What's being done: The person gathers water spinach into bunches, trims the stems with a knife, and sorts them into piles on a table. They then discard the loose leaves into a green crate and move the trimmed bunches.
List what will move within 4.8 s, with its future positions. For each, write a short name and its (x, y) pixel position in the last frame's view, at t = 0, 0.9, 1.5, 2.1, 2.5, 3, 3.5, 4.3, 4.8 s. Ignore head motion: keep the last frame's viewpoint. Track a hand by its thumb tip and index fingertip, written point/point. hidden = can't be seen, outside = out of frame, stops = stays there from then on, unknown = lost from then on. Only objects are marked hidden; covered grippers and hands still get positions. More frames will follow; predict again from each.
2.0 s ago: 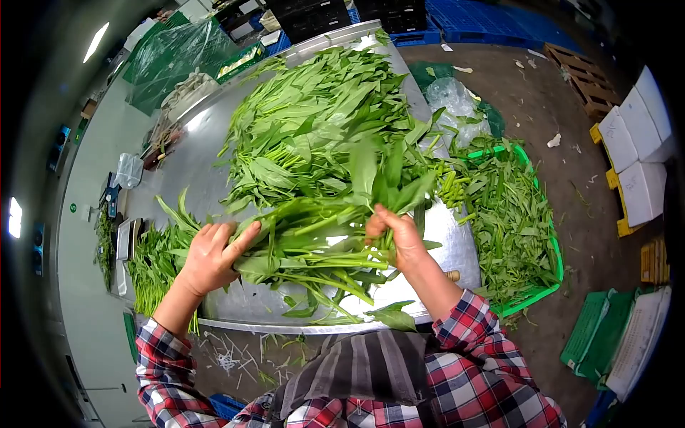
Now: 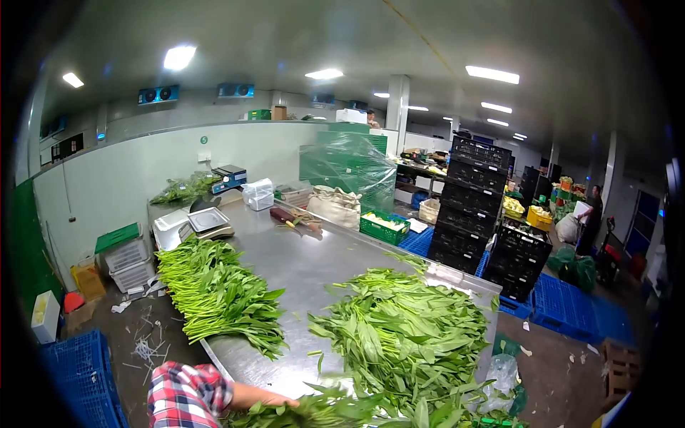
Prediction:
bunch of water spinach: (316, 412) (292, 425) (293, 423) outside outside outside outside outside outside
left hand: (332, 396)/(344, 391) (300, 420)/(314, 421) outside outside outside (298, 426)/outside outside outside outside
right hand: (416, 417)/(411, 415) outside/(357, 418) outside/(426, 427) (403, 418)/(417, 407) (361, 424)/(362, 421) (366, 421)/(352, 423) (427, 414)/(425, 416) outside/(357, 426) outside

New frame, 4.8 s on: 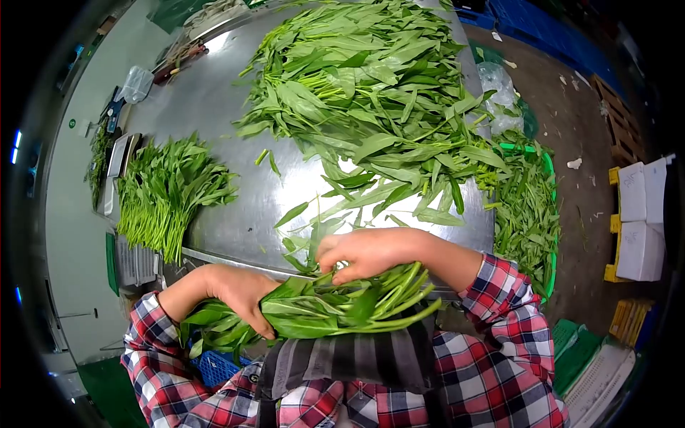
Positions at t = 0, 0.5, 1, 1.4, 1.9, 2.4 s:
bunch of water spinach: (300, 308) (293, 308) (306, 313) (303, 293) (313, 285) (301, 269)
left hand: (270, 341)/(295, 316) (272, 338)/(303, 294) (273, 340)/(315, 295) (252, 328)/(306, 292) (252, 294)/(309, 291) (232, 290)/(286, 269)
right hand: (337, 288)/(326, 278) (449, 151)/(433, 147) (366, 278)/(371, 266) (495, 206)/(477, 212) (379, 233)/(364, 216) (412, 264)/(395, 244)

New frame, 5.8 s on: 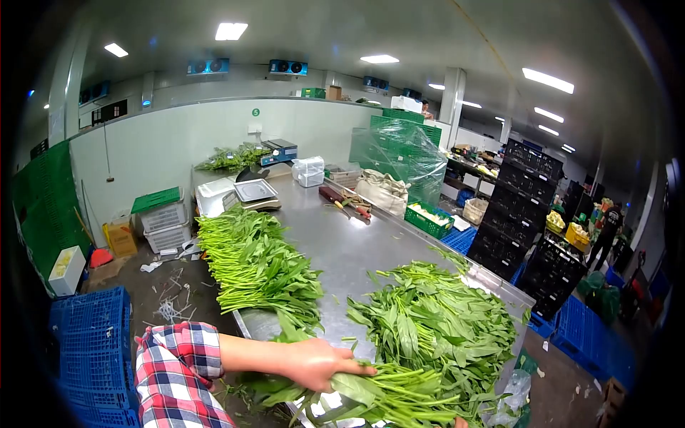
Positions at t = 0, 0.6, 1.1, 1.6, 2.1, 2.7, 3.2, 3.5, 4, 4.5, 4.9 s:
bunch of water spinach: hidden (285, 399) (312, 412) (318, 418) (321, 418) (322, 420) (327, 420) (337, 420) outside (317, 399) (313, 392)

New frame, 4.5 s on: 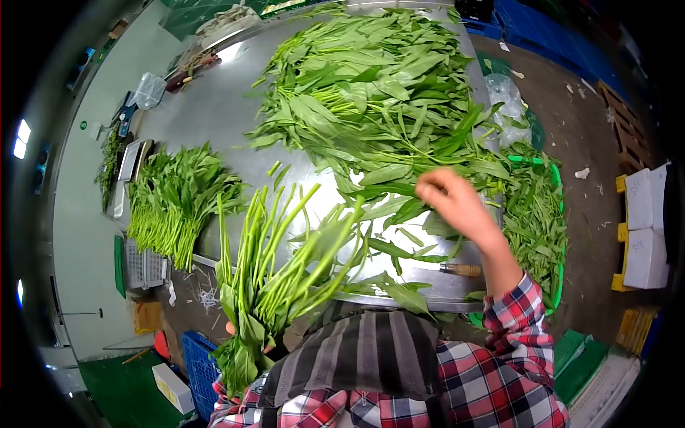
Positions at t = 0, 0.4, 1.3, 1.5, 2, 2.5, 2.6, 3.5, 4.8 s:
bunch of water spinach: (262, 289) (252, 286) (271, 300) (283, 302) (301, 336) (253, 334) (230, 314) (217, 260) (287, 247)
left hand: (250, 347)/(276, 308) (252, 343)/(276, 306) (264, 348)/(287, 316) (264, 350)/(288, 320) (258, 375)/(289, 352) (233, 338)/(262, 331) (217, 312)/(239, 312) (219, 231)/(229, 225) (274, 303)/(288, 299)
right hand: (421, 190)/(422, 181) (355, 256)/(344, 267) (387, 248)/(382, 236) (401, 251)/(396, 242) (428, 172)/(421, 154) (329, 356)/(312, 331) (297, 348)/(292, 322) (239, 314)/(246, 305) (320, 309)/(307, 303)

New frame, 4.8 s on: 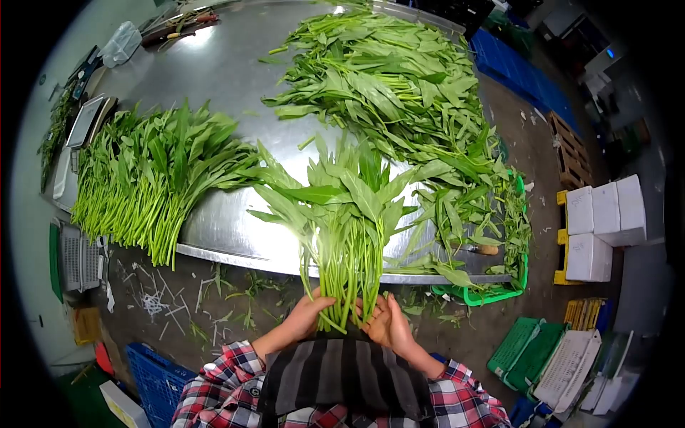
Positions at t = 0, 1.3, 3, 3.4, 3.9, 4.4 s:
left hand: (337, 297)/(348, 291) (360, 306)/(367, 303) (336, 302)/(343, 293) (354, 318)/(359, 298) (324, 307)/(333, 297) (327, 314)/(334, 308)
right hand: (386, 296)/(362, 292) (370, 322)/(371, 311) (367, 299)/(362, 297) (366, 316)/(367, 297) (366, 301)/(364, 300) (343, 304)/(337, 306)

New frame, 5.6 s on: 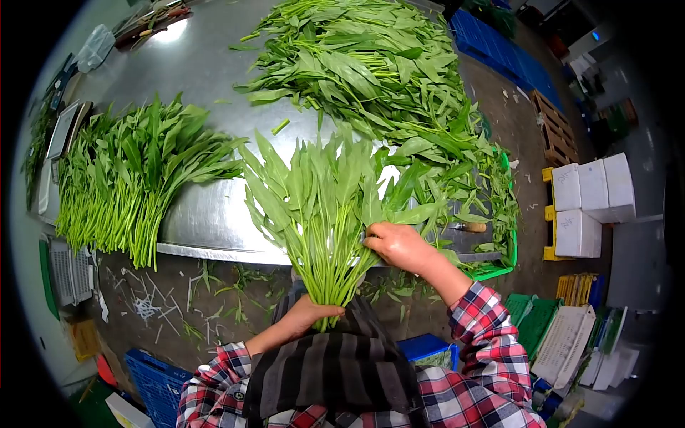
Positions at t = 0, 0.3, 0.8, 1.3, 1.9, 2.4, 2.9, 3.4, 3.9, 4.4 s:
bunch of water spinach: (332, 225) (328, 228) (332, 223) (326, 223) (316, 225) (321, 226) (313, 231) (312, 227) (313, 227) (327, 226)
left hand: (340, 310)/(343, 301) (341, 310)/(342, 303) (341, 310)/(343, 305) (336, 314)/(342, 304) (309, 300)/(323, 293) (315, 298)/(327, 304) (315, 308)/(324, 299) (322, 315)/(328, 305) (321, 310)/(328, 302) (335, 323)/(342, 311)
right hand: (378, 246)/(370, 241) (371, 267)/(364, 261) (461, 204)/(465, 189) (338, 314)/(337, 313) (329, 283)/(323, 263) (305, 246)/(293, 232) (340, 278)/(325, 266) (330, 300)/(327, 296) (414, 227)/(418, 210) (328, 295)/(321, 297)

